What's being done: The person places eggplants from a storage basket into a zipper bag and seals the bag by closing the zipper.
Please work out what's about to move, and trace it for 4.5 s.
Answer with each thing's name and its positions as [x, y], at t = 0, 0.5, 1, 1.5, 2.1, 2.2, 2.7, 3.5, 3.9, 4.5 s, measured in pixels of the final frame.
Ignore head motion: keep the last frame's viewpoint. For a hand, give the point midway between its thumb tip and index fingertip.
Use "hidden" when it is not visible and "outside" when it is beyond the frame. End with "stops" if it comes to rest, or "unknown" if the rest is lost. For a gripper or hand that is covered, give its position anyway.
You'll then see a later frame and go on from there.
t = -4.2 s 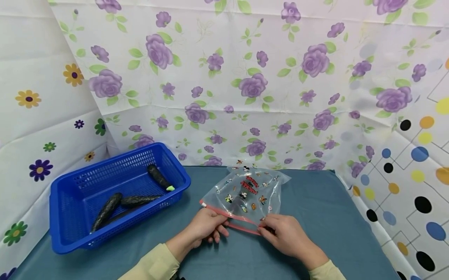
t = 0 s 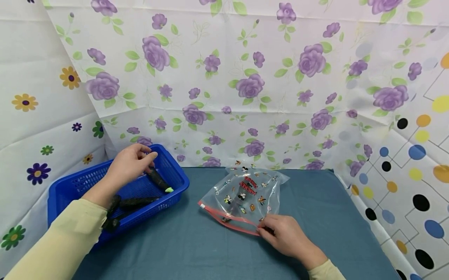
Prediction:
left hand: [155, 151] [148, 152] [143, 156] [134, 163] [126, 170] [125, 171] [124, 179] [125, 187] [124, 190] [120, 198]

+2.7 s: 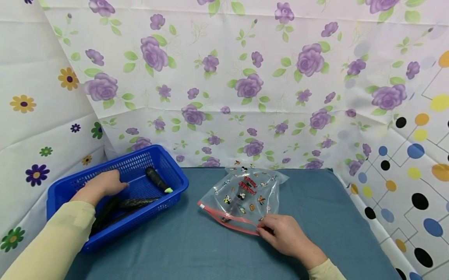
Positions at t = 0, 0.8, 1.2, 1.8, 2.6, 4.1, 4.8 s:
dark eggplant with green stem: [105, 214] [105, 214] [105, 214] [105, 215] [108, 211] [124, 190] [132, 180]
left hand: [124, 180] [124, 187] [124, 191] [119, 199] [115, 205] [137, 177] [145, 172]

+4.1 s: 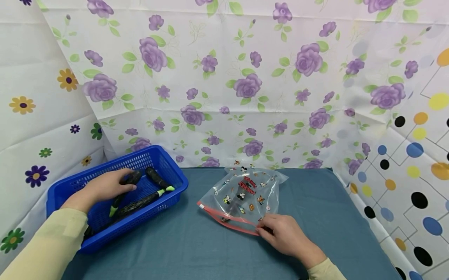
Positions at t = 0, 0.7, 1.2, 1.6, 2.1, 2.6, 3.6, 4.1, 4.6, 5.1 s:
dark eggplant with green stem: [123, 191] [132, 181] [137, 175] [138, 169] [143, 166] [149, 168] [159, 169] [164, 172] [175, 178] [183, 186]
left hand: [136, 177] [145, 172] [148, 166] [147, 159] [150, 156] [153, 156] [163, 157] [168, 159] [177, 165] [185, 171]

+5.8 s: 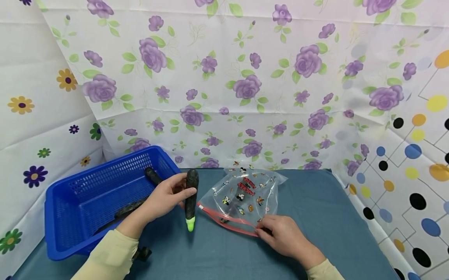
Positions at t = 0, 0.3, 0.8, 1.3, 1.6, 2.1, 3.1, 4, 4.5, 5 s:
dark eggplant with green stem: [191, 198] [193, 199] [198, 203] [202, 208] [205, 212] [208, 218] [213, 233] [214, 242] [214, 247] [214, 249]
left hand: [193, 182] [196, 183] [200, 186] [205, 192] [208, 195] [214, 201] [221, 219] [223, 225] [223, 232] [226, 236]

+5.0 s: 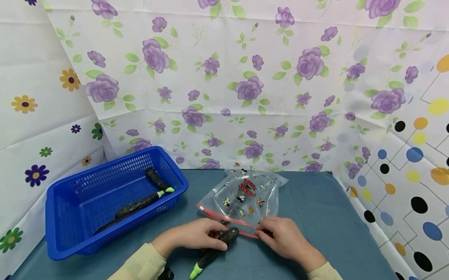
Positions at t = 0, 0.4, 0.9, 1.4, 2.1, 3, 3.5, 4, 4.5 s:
dark eggplant with green stem: [215, 250] [217, 248] [218, 246] [220, 241] [222, 236] [225, 232] stops

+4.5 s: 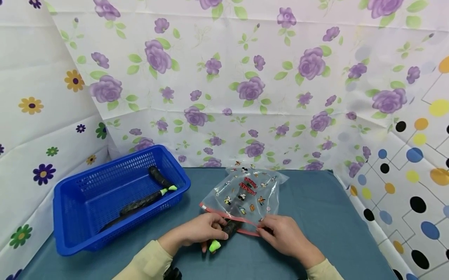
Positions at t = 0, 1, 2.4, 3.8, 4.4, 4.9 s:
dark eggplant with green stem: [229, 229] [231, 226] [233, 221] [239, 212] [240, 208] [241, 206]

